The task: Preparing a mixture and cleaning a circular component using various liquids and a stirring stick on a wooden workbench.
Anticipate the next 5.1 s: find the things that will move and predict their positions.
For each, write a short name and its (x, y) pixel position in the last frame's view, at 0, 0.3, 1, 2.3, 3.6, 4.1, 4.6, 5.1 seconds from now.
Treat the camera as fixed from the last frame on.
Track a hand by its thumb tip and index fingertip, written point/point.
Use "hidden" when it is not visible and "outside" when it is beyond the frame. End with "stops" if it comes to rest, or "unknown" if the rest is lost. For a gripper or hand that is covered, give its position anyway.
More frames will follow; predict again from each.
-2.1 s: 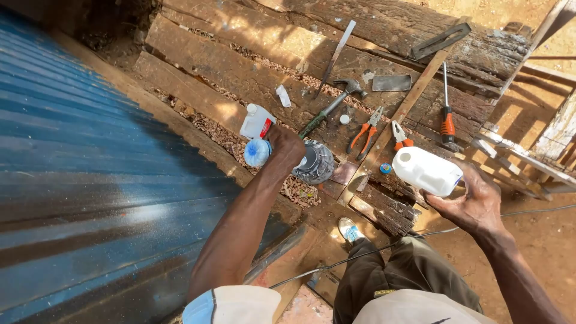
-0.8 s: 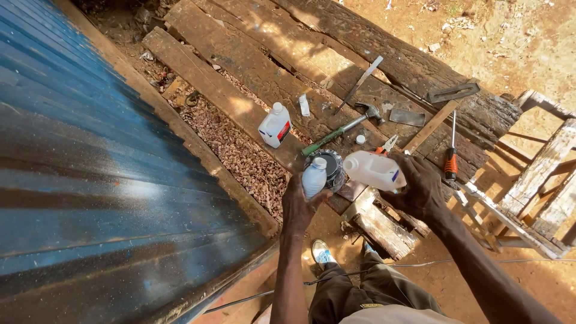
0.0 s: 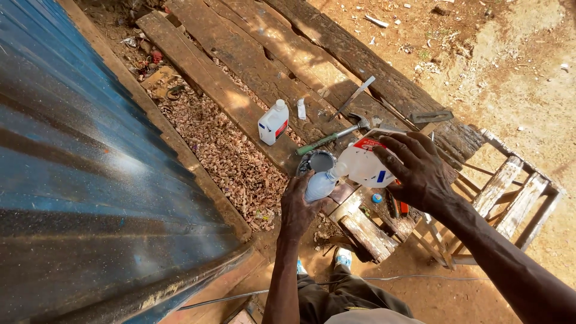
large translucent white jerrycan: (373, 160) (371, 159) (370, 157) (367, 156) (361, 156) (363, 154) (361, 151) (361, 144)
right hand: (387, 172)/(371, 147) (380, 171)/(366, 149) (376, 171)/(360, 152) (383, 172)/(355, 155) (368, 164)/(346, 158) (371, 160)/(348, 157) (367, 155)/(345, 158) (360, 153)/(344, 151)

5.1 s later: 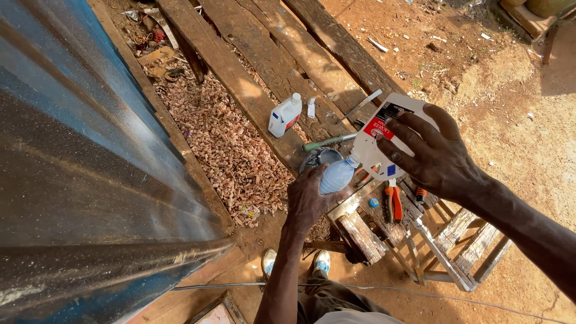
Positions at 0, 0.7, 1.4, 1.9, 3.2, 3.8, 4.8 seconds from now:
clear plastic water bottle: (333, 179) (334, 176) (338, 175) (349, 187) (349, 215) (359, 218) (378, 218)
large translucent white jerrycan: (393, 137) (394, 133) (400, 131) (397, 182) (430, 168) stops
small blue bottle cap: (373, 203) (373, 203) (373, 203) hidden (356, 208) (383, 203) (390, 209)
left hand: (346, 193)/(325, 165) (347, 190)/(326, 162) (352, 190)/(328, 160) (364, 204)/(343, 174) (369, 222)/(342, 204) (376, 231)/(351, 205) (389, 233)/(375, 202)
right hand: (390, 146)/(381, 139) (392, 136)/(380, 135) (403, 135)/(386, 133) (393, 198)/(409, 175) (376, 203)/(369, 202) (397, 209)/(388, 194) (405, 209)/(399, 207)

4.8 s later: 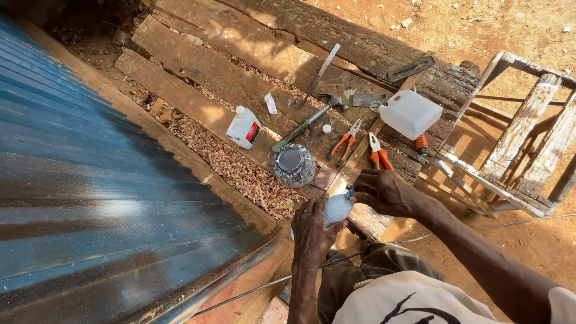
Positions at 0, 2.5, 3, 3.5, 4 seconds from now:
clear plastic water bottle: (334, 211) hidden (498, 159) (458, 160) (438, 160)
small blue bottle cap: (350, 194) hidden (555, 140) (511, 133) (474, 126)
right hand: (350, 198)/(351, 193) (414, 210)/(413, 189) (488, 158)/(497, 156) (449, 157)/(467, 171) (432, 165)/(435, 154)

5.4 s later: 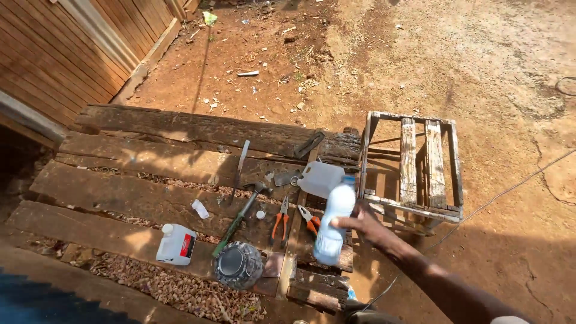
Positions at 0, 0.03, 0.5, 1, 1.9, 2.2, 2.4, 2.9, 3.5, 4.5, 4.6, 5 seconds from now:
clear plastic water bottle: (335, 222) (335, 224) (343, 203) (334, 207) (308, 271) (314, 269) (337, 224) (340, 211) (356, 189) (322, 237) (322, 217) (316, 224)
small blue bottle cap: (348, 180) (341, 183) (357, 164) (355, 172) (310, 225) (324, 226) (360, 190) (370, 182) (389, 170) (331, 193) (347, 180) (337, 186)
right hand: (337, 207)/(338, 202) (336, 210)/(336, 203) (339, 213)/(334, 204) (338, 209)/(338, 202) (316, 272)/(301, 267) (322, 259)/(313, 251) (334, 226)/(331, 222) (352, 205)/(350, 203) (356, 197)/(353, 195) (325, 226)/(323, 216) (331, 213)/(328, 208) (316, 226)/(318, 225)

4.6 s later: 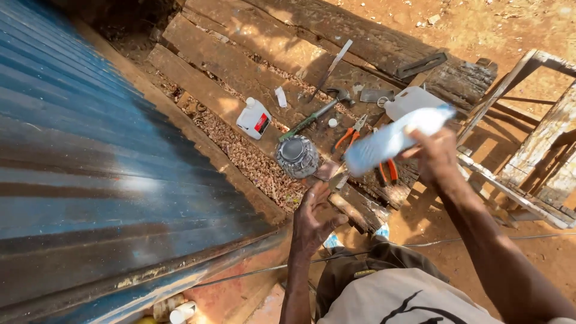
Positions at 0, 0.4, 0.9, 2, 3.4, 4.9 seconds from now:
clear plastic water bottle: (396, 140) (386, 145) (366, 190) (317, 203) (313, 220) (313, 212)
small blue bottle cap: (447, 111) (431, 114) (380, 148) (327, 177) (320, 206) (311, 189)
left hand: (347, 221)/(322, 186) (358, 224)/(322, 179) (359, 224)/(326, 185) (327, 215)/(308, 195) (318, 230)/(316, 212) (317, 222)/(311, 201)
right hand: (408, 138)/(408, 135) (385, 147)/(387, 147) (375, 164)/(376, 155) (331, 158)/(335, 174) (308, 206)/(330, 212) (313, 195)/(307, 187)

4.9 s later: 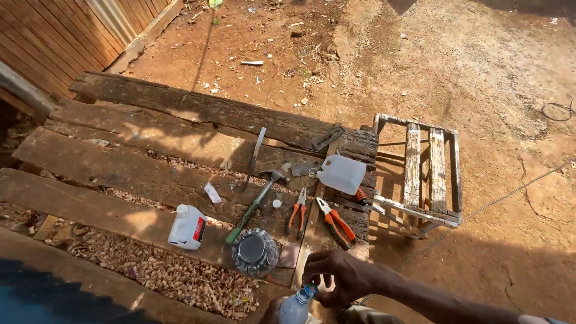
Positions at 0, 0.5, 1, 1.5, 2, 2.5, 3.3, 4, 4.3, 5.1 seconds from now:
clear plastic water bottle: (293, 310) (242, 304) (231, 291) (221, 286) (211, 278) (214, 268) (214, 271) (215, 275) (220, 277) (273, 296)
small blue bottle cap: (309, 290) (318, 264) (323, 260) (328, 255) (329, 251) (334, 248) (333, 247) (328, 248) (326, 248) (282, 230)
left hand: (305, 321)/(285, 298) (263, 305)/(231, 299) (248, 297)/(215, 284) (237, 297)/(212, 274) (226, 270)/(221, 270) (229, 257)/(228, 261) (232, 256)/(230, 262) (231, 264)/(230, 267) (234, 280)/(223, 274) (293, 289)/(265, 284)
right hand: (314, 296)/(304, 289) (322, 270)/(315, 260) (327, 267)/(321, 255) (332, 265)/(326, 252) (332, 261)/(328, 248) (337, 258)/(333, 245) (335, 254)/(333, 244) (333, 254)/(331, 246) (330, 253)/(328, 246) (279, 233)/(277, 229)

